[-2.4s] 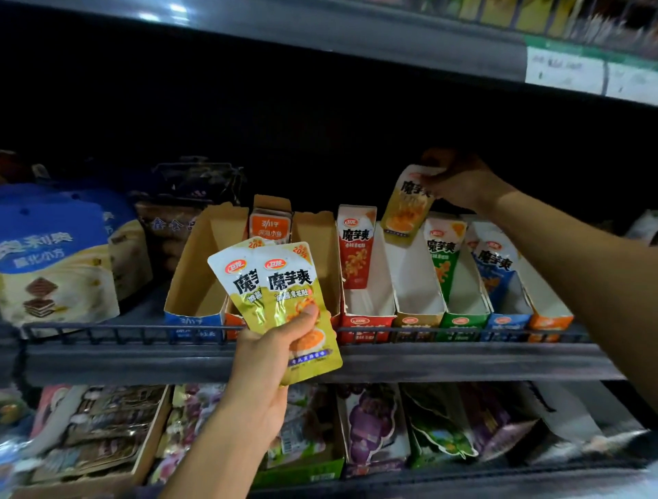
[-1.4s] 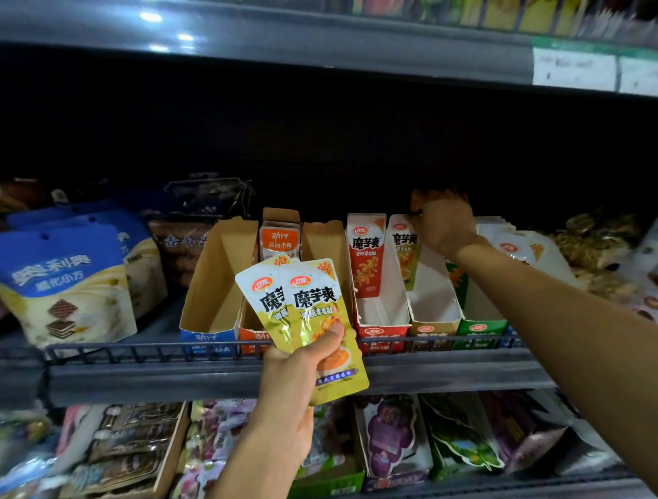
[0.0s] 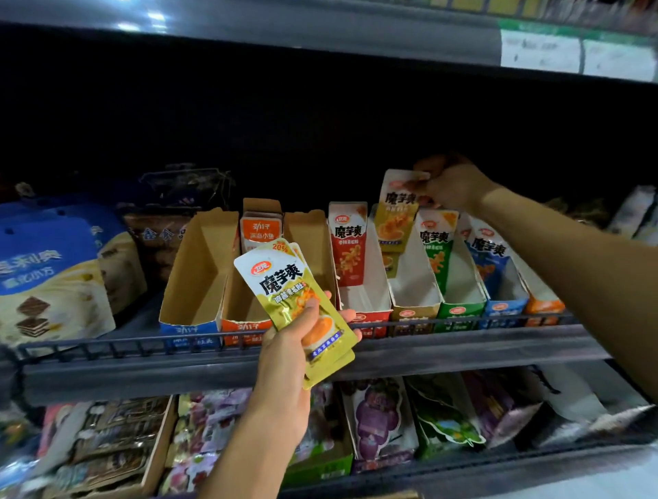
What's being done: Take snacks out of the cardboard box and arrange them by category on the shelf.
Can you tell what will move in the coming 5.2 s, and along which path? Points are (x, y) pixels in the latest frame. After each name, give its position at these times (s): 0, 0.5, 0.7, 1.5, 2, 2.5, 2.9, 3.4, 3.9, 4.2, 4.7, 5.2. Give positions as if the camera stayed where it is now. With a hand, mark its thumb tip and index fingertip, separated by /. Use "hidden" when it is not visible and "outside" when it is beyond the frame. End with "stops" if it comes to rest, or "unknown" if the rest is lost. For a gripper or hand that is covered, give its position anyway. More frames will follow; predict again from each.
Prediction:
yellow konjac snack packet: (397, 211) (389, 239) (388, 240) (387, 255) hidden hidden hidden hidden hidden hidden hidden hidden
yellow konjac snack packet: (297, 307) (298, 307) (302, 304) (421, 194) (392, 240) (390, 245) (395, 265) (395, 265) hidden hidden hidden hidden
yellow konjac snack packet: (311, 329) (307, 320) (308, 318) (299, 317) (301, 312) (307, 311) (353, 277) (409, 201) (394, 245) stops
left hand: (320, 298)/(330, 291) (320, 296)/(327, 292) (324, 300)/(328, 294) (323, 304)/(332, 301) (324, 303)/(331, 296) (329, 323)/(329, 300) (348, 315)/(344, 297) (338, 340)/(322, 293) (338, 339)/(321, 292) (340, 340)/(323, 292) (321, 350)/(264, 286) outside/(259, 482)
right hand: (405, 186)/(407, 186) (399, 198)/(400, 188) (389, 207)/(392, 204) (419, 164)/(435, 147) (391, 214)/(393, 209) (396, 203)/(400, 198) (366, 233)/(366, 228) (423, 165)/(425, 152) (396, 220)/(395, 215) (406, 209)/(409, 204) (410, 316)/(446, 252) outside

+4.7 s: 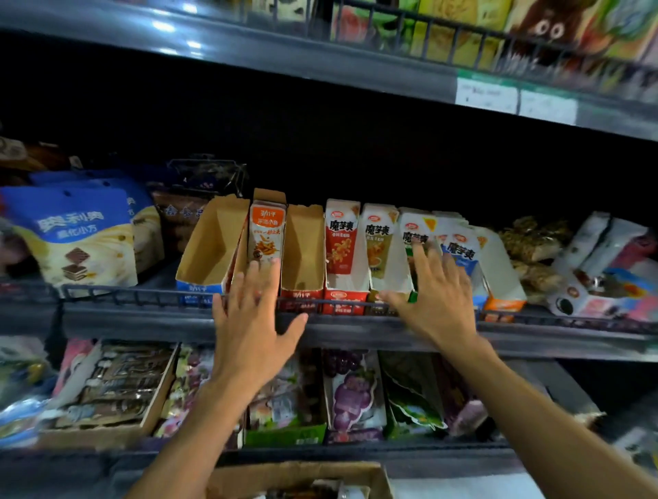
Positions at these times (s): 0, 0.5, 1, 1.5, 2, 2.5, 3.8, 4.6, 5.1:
blue konjac snack packet: hidden hidden hidden outside outside (329, 415) (391, 340) (466, 260) (454, 254)
yellow konjac snack packet: hidden hidden hidden hidden hidden hidden (345, 333) (346, 313) (346, 319)
left hand: (305, 312)/(265, 256) (269, 489)/(243, 424) outside outside (310, 466)/(310, 450) (335, 432)/(365, 404) (363, 345)/(362, 334) (360, 322)/(353, 310) (357, 323)/(349, 312)
right hand: (382, 296)/(418, 247) outside/(375, 474) outside outside (361, 491)/(361, 476) (344, 375)/(343, 350) (381, 348)/(381, 334) (469, 254)/(474, 248) (466, 264)/(471, 254)

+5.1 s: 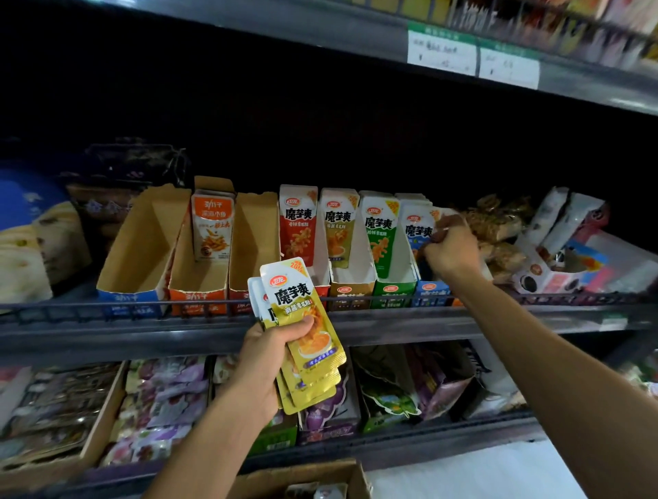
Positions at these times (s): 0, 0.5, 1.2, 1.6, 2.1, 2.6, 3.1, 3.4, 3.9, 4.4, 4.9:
yellow konjac snack packet: (303, 319) (305, 315) (324, 314) (349, 239) (345, 222) (336, 228) (324, 216) (324, 216) (324, 216) hidden hidden
yellow konjac snack packet: hidden hidden (288, 332) (284, 305) (249, 298) (257, 302) (279, 298) (351, 198) (364, 192) (339, 231) (325, 218)
yellow konjac snack packet: hidden hidden hidden hidden hidden hidden hidden (257, 304) (257, 304) (263, 306) (273, 302)
left hand: (316, 323)/(307, 310) (320, 320)/(311, 306) (315, 332)/(307, 309) (301, 301)/(288, 282) (270, 291)/(260, 274) (275, 296)/(268, 280) (287, 295)/(275, 280) (268, 289)/(270, 271) (267, 287)/(265, 270) (275, 290)/(268, 275) (281, 289)/(264, 282)
right hand: (431, 248)/(436, 238) (423, 259)/(416, 246) (322, 336)/(328, 323) (361, 224)/(361, 219) (358, 199)/(358, 198) (347, 205)/(347, 201) (276, 263)/(276, 239) (367, 175)/(372, 165) (383, 170)/(381, 170) (340, 207)/(351, 186) (274, 259)/(273, 252)

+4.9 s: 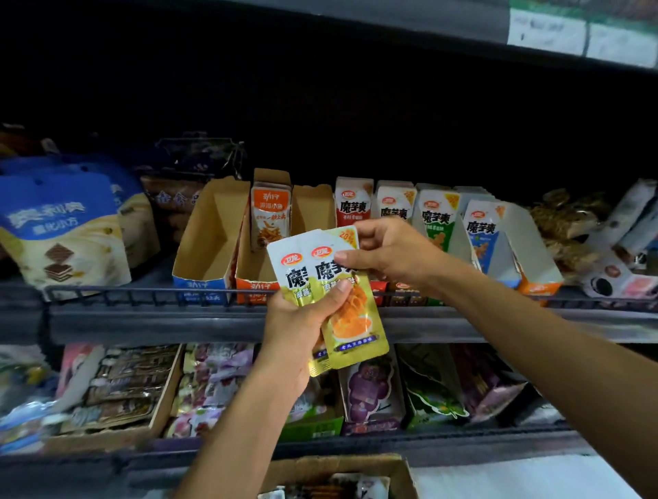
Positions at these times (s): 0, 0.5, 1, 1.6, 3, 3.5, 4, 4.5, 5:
yellow konjac snack packet: (343, 295) (418, 197) (398, 225) (395, 210) hidden hidden hidden hidden hidden
yellow konjac snack packet: (302, 298) (309, 289) (310, 286) (342, 279) (396, 229) stops
left hand: (350, 283)/(330, 275) (325, 295)/(318, 271) (325, 291)/(319, 266) (344, 288)/(338, 268) (329, 314)/(319, 263) (316, 397)/(276, 332) outside outside outside
right hand: (342, 252)/(339, 245) (444, 170)/(442, 171) (414, 209)/(410, 199) (362, 253)/(359, 243) (401, 238)/(404, 213) (372, 431)/(410, 361) outside outside outside

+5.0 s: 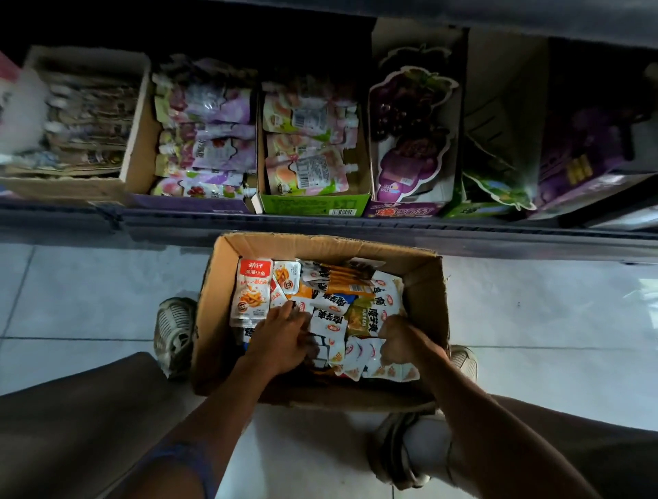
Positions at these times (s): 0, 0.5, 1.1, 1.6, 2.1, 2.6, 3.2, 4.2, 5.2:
red konjac snack packet: hidden (406, 320) (416, 53) outside hidden hidden hidden outside hidden
left hand: (313, 342)/(308, 309) (391, 289)/(393, 235) (466, 87)/(440, 7) outside outside unknown
right hand: (384, 349)/(387, 336) (471, 275)/(441, 251) unknown

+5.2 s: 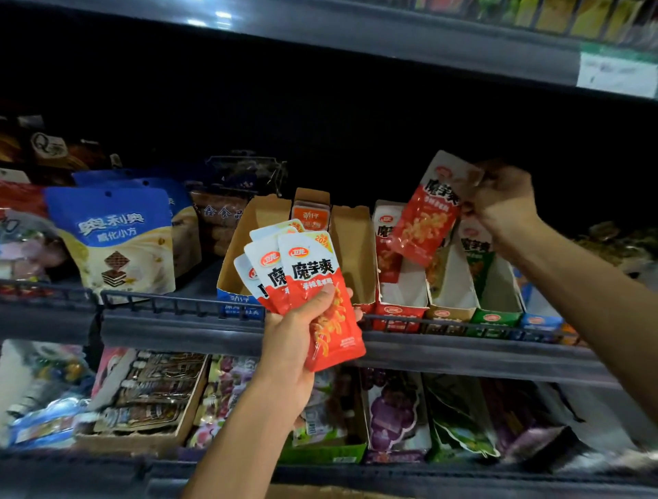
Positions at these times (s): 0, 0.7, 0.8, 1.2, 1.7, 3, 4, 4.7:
red konjac snack packet: (433, 209) (392, 248) (392, 249) hidden hidden hidden hidden hidden
red konjac snack packet: (321, 299) (332, 302) (333, 302) (353, 301) (367, 283) hidden hidden hidden
red konjac snack packet: (276, 288) (292, 284) (292, 283) (308, 288) (320, 293) (338, 302) (402, 237) (397, 232)
red konjac snack packet: hidden hidden hidden hidden hidden (298, 278) (319, 289) (343, 295)
red konjac snack packet: (256, 289) (272, 286) (271, 286) (285, 290) (280, 288) (284, 293) (286, 294) (305, 300)
left hand: (338, 289)/(331, 274) (349, 292)/(337, 276) (348, 292)/(336, 278) (358, 295)/(339, 279) (358, 294)/(337, 275) (362, 302)/(341, 285) (339, 287)/(327, 283) (371, 302)/(349, 285)
right hand: (450, 185)/(459, 169) (405, 217)/(409, 201) (404, 214)/(408, 204) (354, 263)/(362, 246) (366, 253)/(372, 258) (357, 255)/(357, 246) (415, 219)/(418, 217) (345, 269)/(348, 268)

